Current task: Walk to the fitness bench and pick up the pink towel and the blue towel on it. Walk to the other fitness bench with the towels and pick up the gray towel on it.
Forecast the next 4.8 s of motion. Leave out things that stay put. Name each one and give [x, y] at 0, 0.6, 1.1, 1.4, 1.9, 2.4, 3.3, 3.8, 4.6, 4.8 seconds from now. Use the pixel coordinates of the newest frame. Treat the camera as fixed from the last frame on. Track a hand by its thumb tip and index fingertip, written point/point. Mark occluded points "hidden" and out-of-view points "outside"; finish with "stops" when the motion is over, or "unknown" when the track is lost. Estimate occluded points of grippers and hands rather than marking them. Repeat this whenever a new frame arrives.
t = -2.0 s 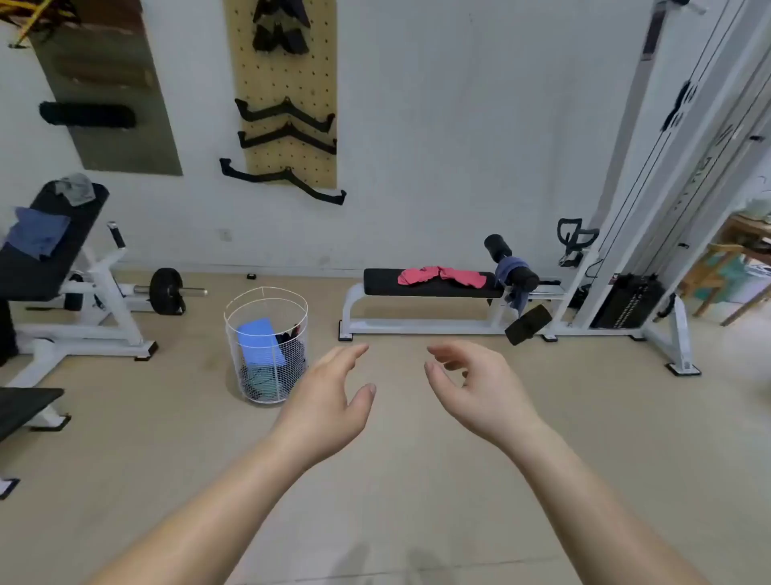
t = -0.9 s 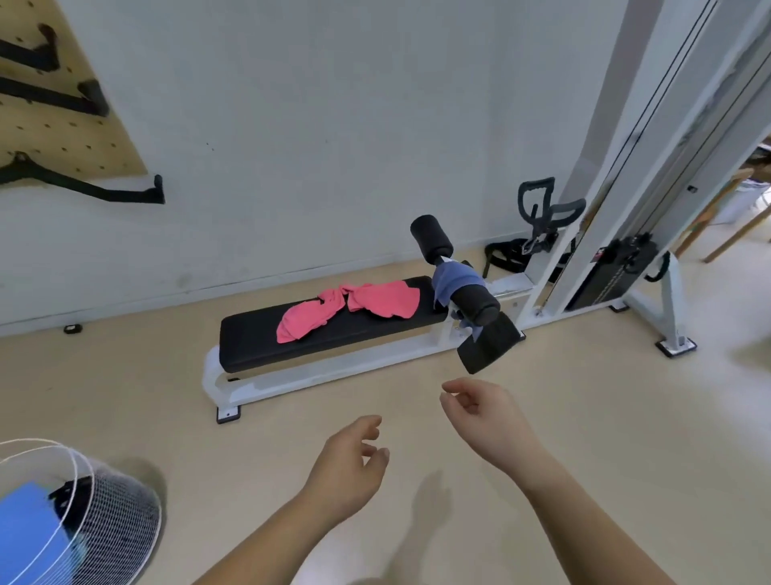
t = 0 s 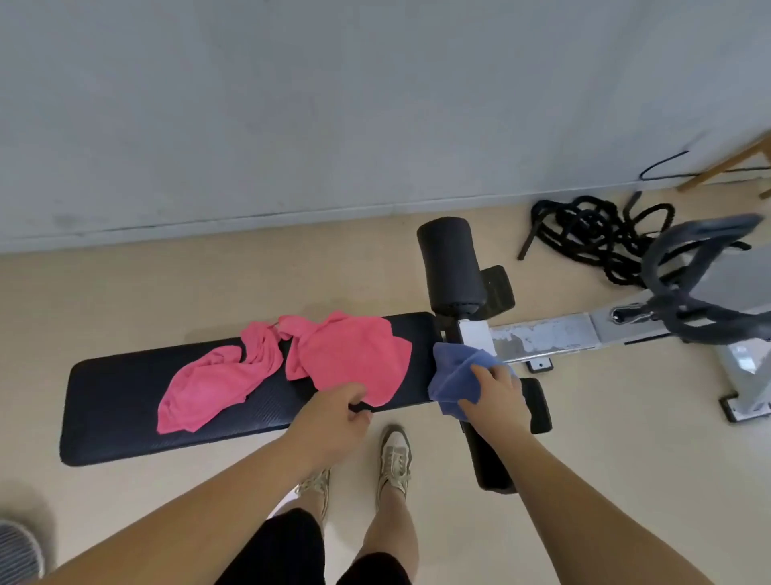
pink towel: [214, 381] [214, 381] [199, 381] [205, 386] [190, 359] outside hidden hidden hidden hidden
pink towel: [349, 355] [349, 355] [349, 355] [365, 332] [298, 309] [17, 457] hidden hidden hidden hidden
blue towel: [461, 374] [427, 350] [337, 367] [345, 377] [309, 358] [186, 536] hidden hidden hidden hidden
left hand: [367, 415]/[364, 409] [243, 391]/[240, 392] [241, 331]/[244, 334] [249, 350]/[243, 326] [197, 352]/[186, 359] outside unknown
right hand: [465, 396]/[475, 368] [343, 328]/[346, 331] [306, 321]/[316, 323] [292, 335]/[298, 325] [286, 314]/[295, 320] outside unknown

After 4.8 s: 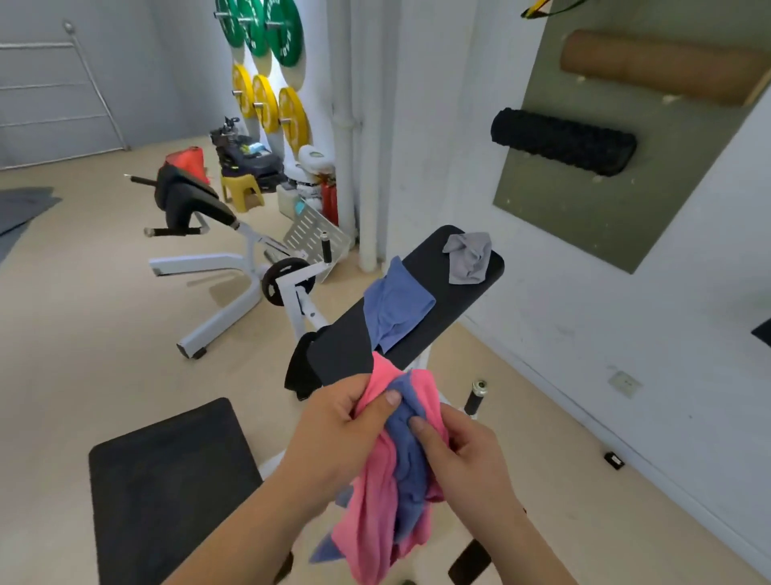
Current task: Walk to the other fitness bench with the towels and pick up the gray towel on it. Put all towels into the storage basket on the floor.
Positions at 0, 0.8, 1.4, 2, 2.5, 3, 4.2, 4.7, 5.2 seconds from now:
pink towel: [371, 495] [408, 271] [415, 281] [411, 260] [444, 267] [456, 270] [445, 456] outside outside
pink towel: [426, 410] [438, 259] [432, 292] [431, 264] [465, 266] [468, 277] [506, 580] outside outside
blue towel: [407, 458] [420, 271] [422, 289] [412, 268] [452, 270] [461, 275] [452, 503] outside outside
blue towel: [395, 304] [395, 304] [391, 295] [393, 249] [439, 271] [455, 270] [456, 427] outside outside
gray towel: [467, 256] [467, 256] [467, 256] [467, 256] [470, 252] [457, 292] [513, 465] outside outside
left hand: [394, 390]/[394, 408] [431, 240]/[429, 254] [412, 306]/[411, 299] [416, 243]/[418, 246] [456, 244]/[464, 242] [462, 245]/[465, 250] [547, 319]/[543, 324] outside unknown
right hand: [414, 423]/[410, 430] [434, 256]/[439, 251] [449, 281]/[446, 278] [430, 250]/[437, 259] [472, 251]/[476, 253] [484, 258]/[484, 266] [573, 527]/[574, 546] outside outside

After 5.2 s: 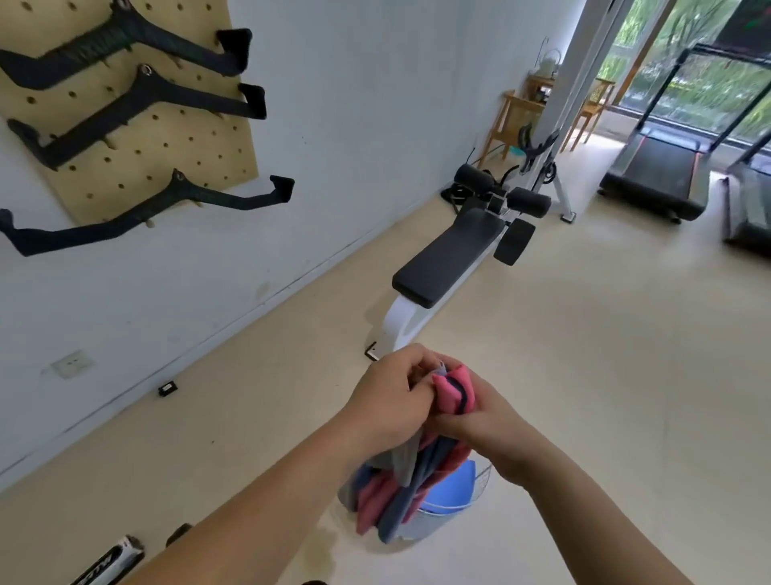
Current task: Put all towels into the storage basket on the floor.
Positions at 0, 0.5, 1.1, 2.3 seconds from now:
pink towel: [379, 495] [489, 387] [487, 394] [449, 477]
pink towel: [448, 458] [511, 335] [502, 370] hidden
blue towel: [410, 489] [485, 375] [499, 390] [440, 471]
blue towel: [359, 485] [443, 375] [472, 403] hidden
gray towel: [400, 456] [450, 349] [452, 374] [422, 441]
left hand: [436, 375]/[445, 376] [476, 286]/[482, 277] [457, 385]/[444, 363] [426, 468]/[425, 460]
right hand: [431, 426]/[415, 368] [475, 298]/[472, 296] [466, 341]/[469, 346] [460, 477]/[464, 476]

